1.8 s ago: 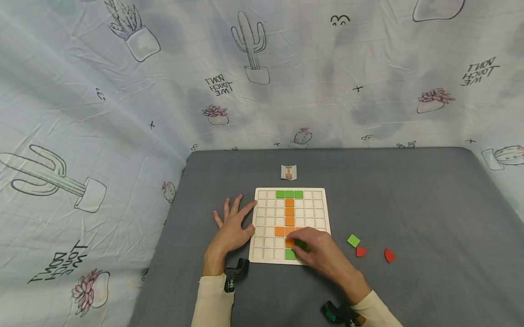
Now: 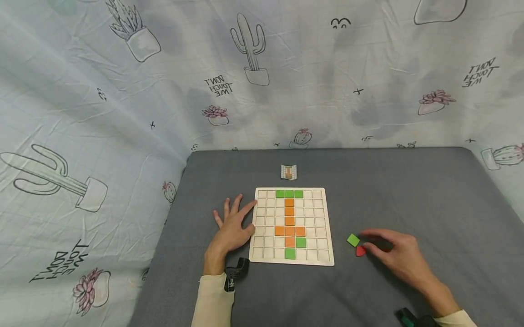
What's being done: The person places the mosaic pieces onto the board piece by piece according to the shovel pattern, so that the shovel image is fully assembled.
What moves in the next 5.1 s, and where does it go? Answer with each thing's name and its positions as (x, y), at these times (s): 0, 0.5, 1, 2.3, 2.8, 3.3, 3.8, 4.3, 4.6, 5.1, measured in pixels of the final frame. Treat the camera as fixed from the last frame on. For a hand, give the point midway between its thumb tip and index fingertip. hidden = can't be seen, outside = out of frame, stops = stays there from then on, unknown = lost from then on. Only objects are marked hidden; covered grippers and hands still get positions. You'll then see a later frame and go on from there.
green square tile: (353, 240) (352, 240) (351, 239) (341, 232) (302, 233) (281, 240) stops
right hand: (362, 243) (357, 236) (353, 241) (344, 235) (303, 237) (279, 243) (276, 244) (276, 246) (278, 245) (317, 247)

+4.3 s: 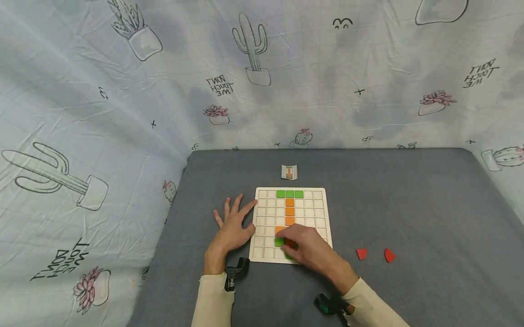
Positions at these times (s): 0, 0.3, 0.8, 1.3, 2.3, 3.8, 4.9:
red quarter-circle tile: (390, 255) (390, 255) (390, 255) (390, 255) (389, 255) (316, 247) (281, 254)
right hand: (277, 246) (278, 245) (317, 247) (369, 256) (391, 259) (317, 250) (277, 258)

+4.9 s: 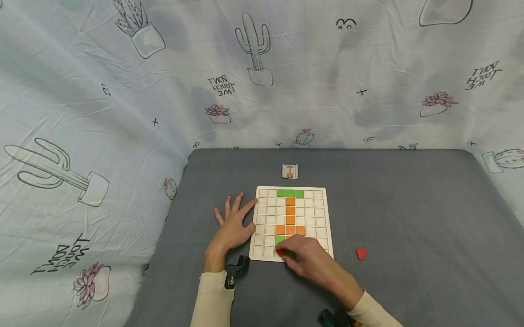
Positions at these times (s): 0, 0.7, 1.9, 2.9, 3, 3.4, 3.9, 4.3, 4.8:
right hand: (277, 257) (277, 255) (318, 257) (367, 256) (366, 256) (360, 256) (358, 256) stops

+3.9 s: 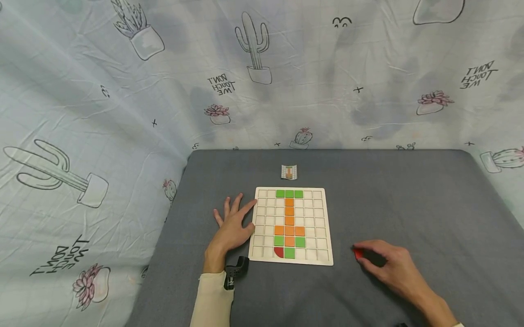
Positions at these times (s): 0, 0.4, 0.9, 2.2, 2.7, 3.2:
red quarter-circle tile: (359, 253) (357, 253) (357, 251) (305, 257) (299, 255) (298, 255)
right hand: (356, 256) (354, 255) (353, 254) (299, 261) stops

